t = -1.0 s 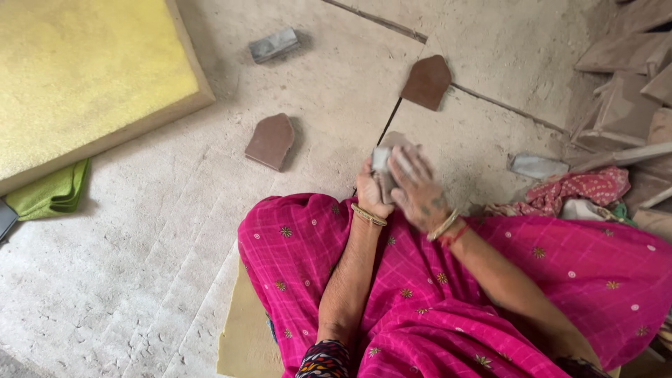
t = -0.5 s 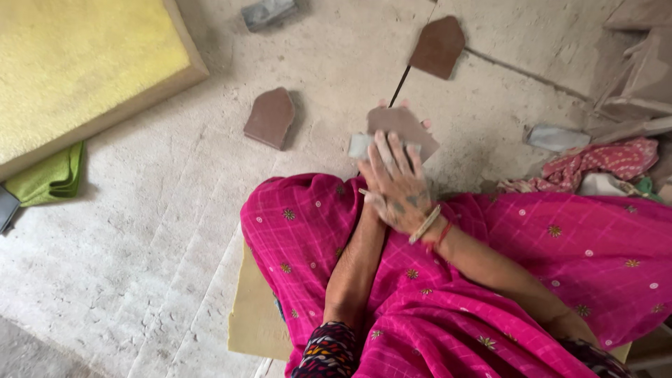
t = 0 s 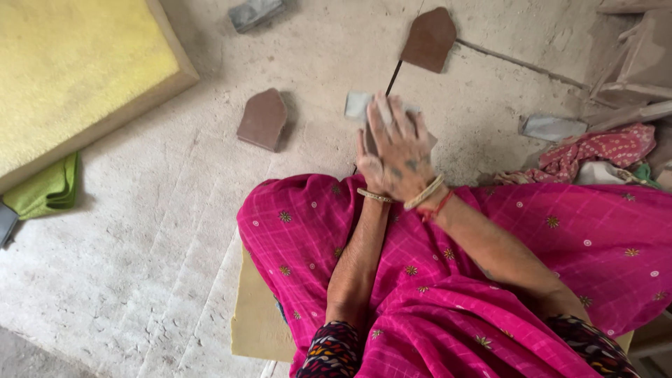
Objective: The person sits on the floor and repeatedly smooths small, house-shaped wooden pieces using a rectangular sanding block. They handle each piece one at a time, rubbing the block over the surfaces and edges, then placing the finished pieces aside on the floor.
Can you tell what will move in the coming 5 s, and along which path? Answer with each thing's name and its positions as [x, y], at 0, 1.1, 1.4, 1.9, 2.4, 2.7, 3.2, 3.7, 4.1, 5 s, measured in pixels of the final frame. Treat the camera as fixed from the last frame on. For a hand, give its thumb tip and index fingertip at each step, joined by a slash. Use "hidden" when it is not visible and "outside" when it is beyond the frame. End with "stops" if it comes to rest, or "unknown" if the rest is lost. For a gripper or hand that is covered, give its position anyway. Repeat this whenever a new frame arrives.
dusty light brown house-shaped wooden piece: [404, 131] [381, 137] [368, 134] [346, 103] [254, 97] [261, 114] [267, 105] [265, 108] [264, 109] [255, 118]
gray rectangular sanding block: [373, 107] [432, 95] [447, 69] [447, 69] [447, 69] [447, 69] [447, 69] [447, 69] [447, 69] [448, 62]
left hand: [360, 130]/[381, 106] [326, 135]/[362, 92] [336, 128]/[351, 94] [318, 95]/[321, 88] [251, 102]/[243, 91] [249, 105]/[241, 102] [290, 134]/[249, 83] [281, 138]/[245, 88] [283, 141]/[243, 90] [324, 114]/[325, 87]
right hand: [356, 170]/[363, 127] [431, 134]/[434, 110] [430, 141]/[422, 137] [379, 105]/[381, 90] [368, 147]/[366, 136] [370, 150]/[365, 143] [368, 150]/[363, 145] [366, 152]/[360, 146] [364, 152]/[359, 146] [408, 91]/[439, 63]

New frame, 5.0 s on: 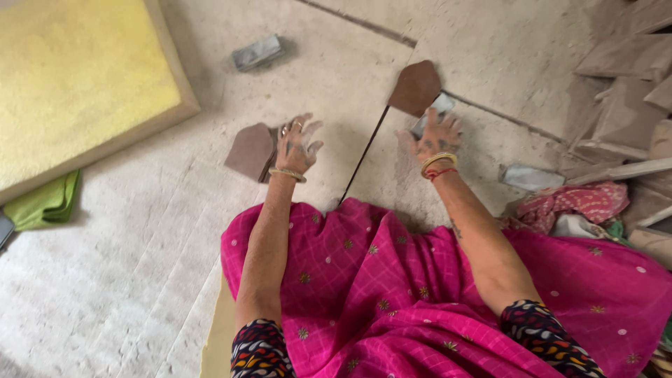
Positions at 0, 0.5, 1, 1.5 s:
gray rectangular sanding block: [437, 109] [459, 126] [455, 127] [424, 173]
dark brown house-shaped wooden piece: [416, 87] [419, 87] [414, 116] [417, 150]
left hand: [321, 147]/[323, 123] [419, 110]/[407, 68] [422, 139]/[407, 98] [387, 167]/[380, 133]
right hand: [401, 131]/[432, 108] [468, 134]/[473, 124] [467, 128]/[465, 122] [425, 170]/[419, 164]

